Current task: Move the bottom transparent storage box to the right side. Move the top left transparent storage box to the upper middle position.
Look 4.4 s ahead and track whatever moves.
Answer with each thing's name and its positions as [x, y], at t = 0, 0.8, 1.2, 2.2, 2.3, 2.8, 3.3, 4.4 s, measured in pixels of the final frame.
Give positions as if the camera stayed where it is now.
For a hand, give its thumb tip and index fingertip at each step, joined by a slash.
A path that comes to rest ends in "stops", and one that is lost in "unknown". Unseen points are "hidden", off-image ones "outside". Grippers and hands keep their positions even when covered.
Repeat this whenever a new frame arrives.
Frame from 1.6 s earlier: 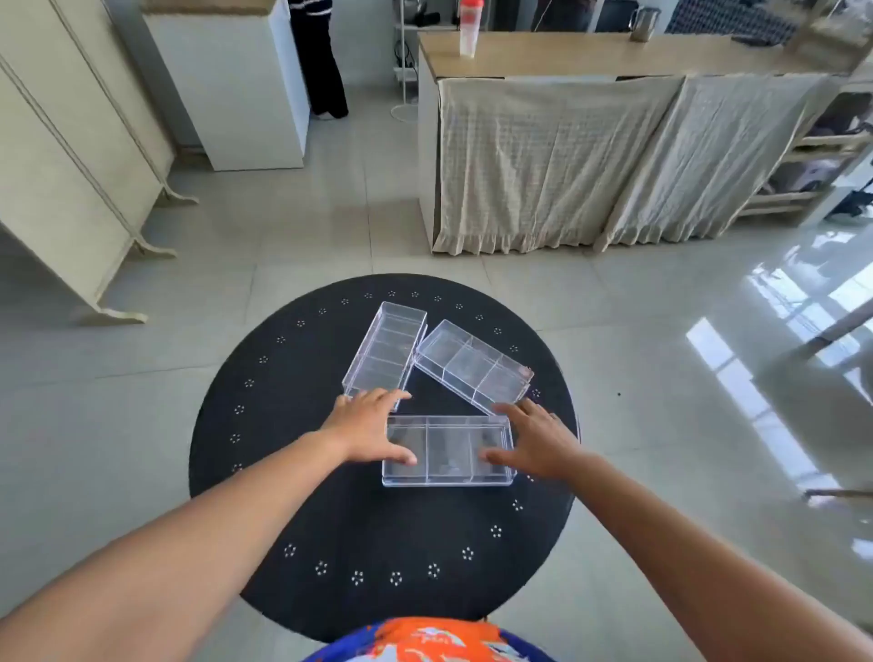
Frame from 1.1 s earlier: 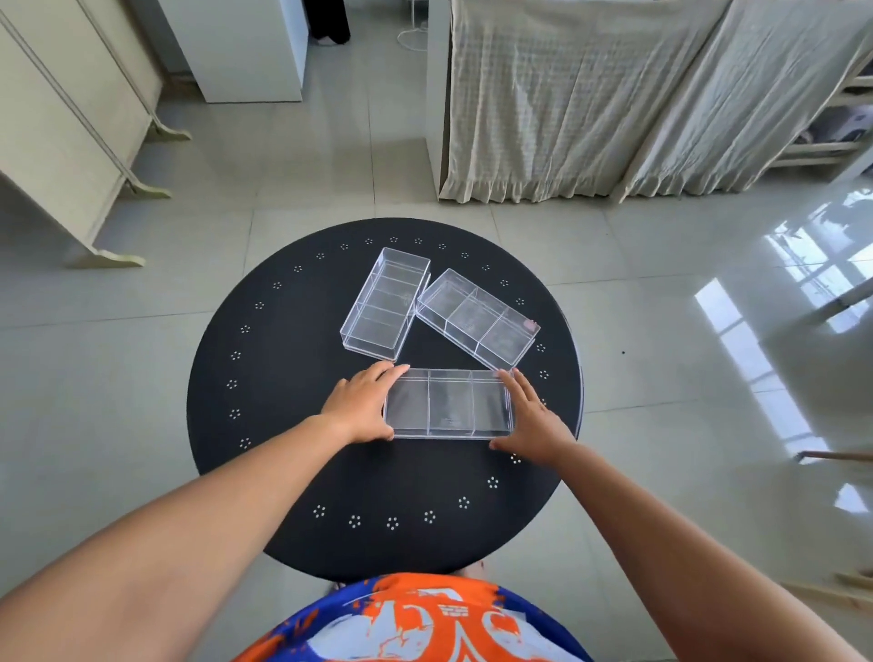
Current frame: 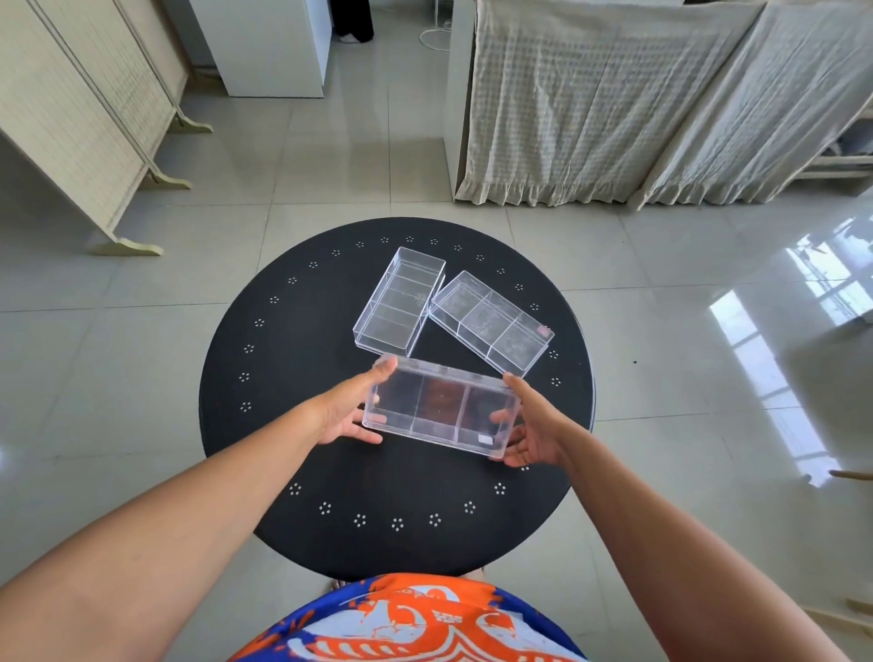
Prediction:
clear three-compartment storage box: [490, 324] [490, 324] [492, 319] [510, 307] [507, 309] [500, 324] stops
clear three-compartment storage box: [400, 302] [400, 302] [400, 302] [400, 302] [400, 302] [400, 302] [400, 302] [379, 257]
left hand: [397, 363]/[391, 378] [399, 390]/[376, 387] [446, 318]/[438, 285] [471, 309]/[457, 276] [472, 302]/[452, 280] [461, 323]/[445, 314] [439, 313]/[428, 284] [330, 245]/[331, 266]
right hand: [502, 378]/[489, 426] [495, 401]/[499, 415] [511, 379]/[560, 321] [569, 293]/[548, 324] [575, 286]/[547, 331] [552, 326]/[553, 338] [540, 289]/[543, 276] [421, 238]/[423, 226]

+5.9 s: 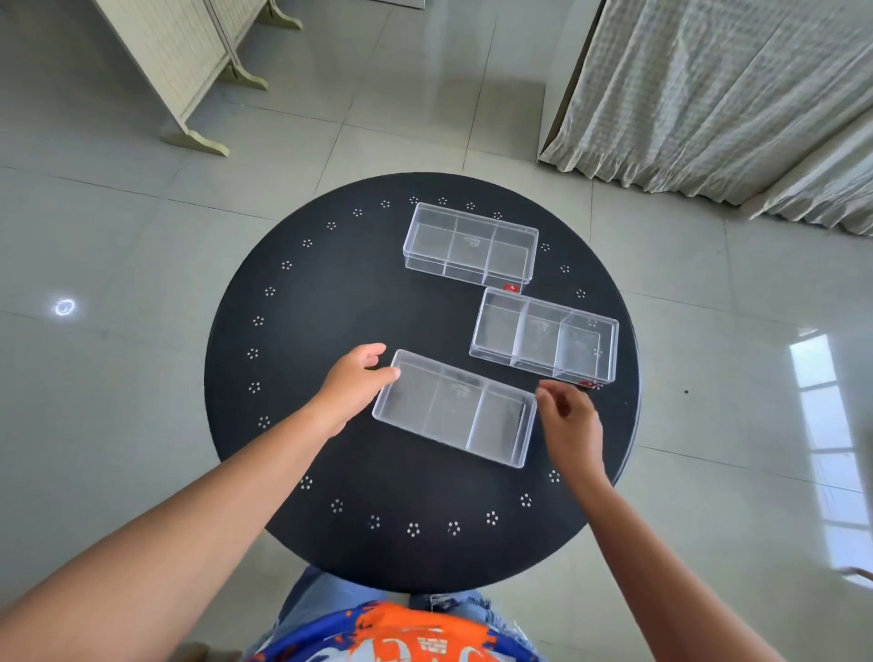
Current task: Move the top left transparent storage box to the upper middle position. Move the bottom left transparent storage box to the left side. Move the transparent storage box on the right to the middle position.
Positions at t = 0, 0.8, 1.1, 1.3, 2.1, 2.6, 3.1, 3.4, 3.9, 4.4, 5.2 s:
clear three-compartment storage box: [454, 408] [359, 401] [285, 398] [285, 396] [291, 393] stops
clear three-compartment storage box: [544, 338] [544, 338] [544, 338] [544, 338] [544, 338] [539, 334] [414, 311] [316, 297] [302, 305] stops
clear three-compartment storage box: [471, 247] [471, 247] [471, 247] [471, 247] [471, 247] [471, 247] [471, 247] [471, 247] [471, 247] [471, 247] [455, 235]
left hand: [396, 372]/[384, 346] [281, 403]/[300, 392] [208, 402]/[216, 405] [208, 403]/[221, 398] [388, 311]/[401, 300] [488, 327]/[493, 326] [358, 298]/[361, 293] [250, 292]/[257, 286] [239, 309]/[236, 294] [298, 236]/[309, 219] [399, 219]/[391, 218]
right hand: [541, 393]/[538, 387] [425, 423]/[411, 401] [349, 412]/[334, 396] [346, 409]/[334, 392] [566, 349]/[598, 335] [593, 357]/[586, 362] [465, 352]/[456, 334] [377, 325]/[363, 309] [358, 327]/[360, 307] [502, 283]/[520, 270] [498, 259]/[503, 254]

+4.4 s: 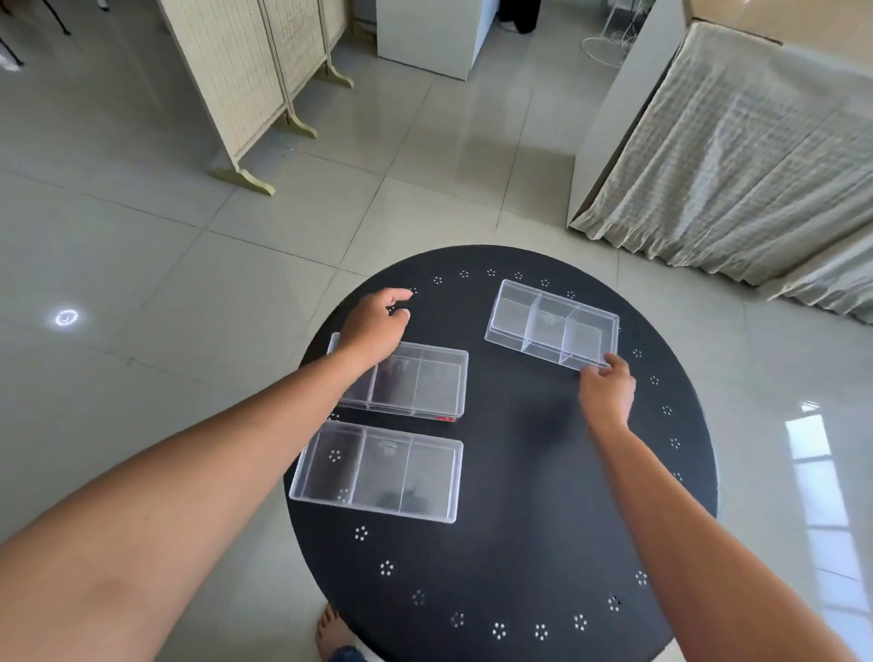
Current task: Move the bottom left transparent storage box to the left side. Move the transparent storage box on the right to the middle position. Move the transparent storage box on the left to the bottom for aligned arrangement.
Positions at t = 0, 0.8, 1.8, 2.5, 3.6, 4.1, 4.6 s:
clear three-compartment storage box: [398, 378] [398, 378] [398, 378] [398, 378] [414, 362] stops
clear three-compartment storage box: [552, 325] [543, 317] [424, 303] stops
left hand: [403, 311]/[411, 293] [494, 299]/[491, 299] [360, 303]/[358, 279] [357, 302]/[346, 283] [351, 351]/[349, 338] stops
right hand: [593, 371]/[606, 356] [583, 344]/[583, 336] [465, 328]/[483, 313] [475, 334]/[494, 331] [478, 376]/[469, 367] stops

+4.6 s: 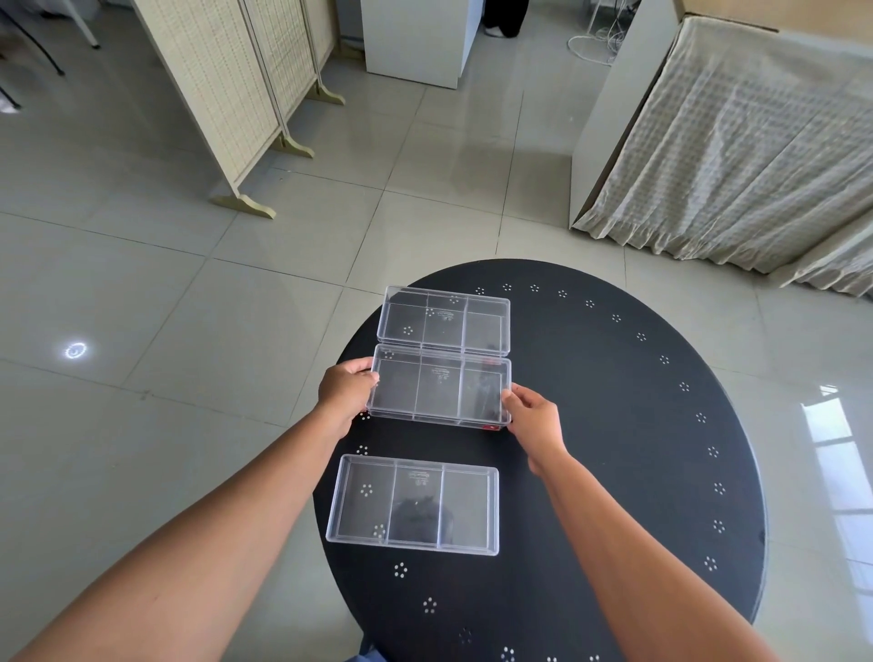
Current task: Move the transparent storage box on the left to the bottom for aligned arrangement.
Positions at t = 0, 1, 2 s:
clear three-compartment storage box: [415, 504] [421, 500] [431, 459]
left hand: [373, 377]/[372, 362] [352, 485]/[353, 467] [367, 443]/[362, 426]
right hand: [506, 393]/[496, 389] [501, 498]/[487, 494] [509, 457]/[492, 457]

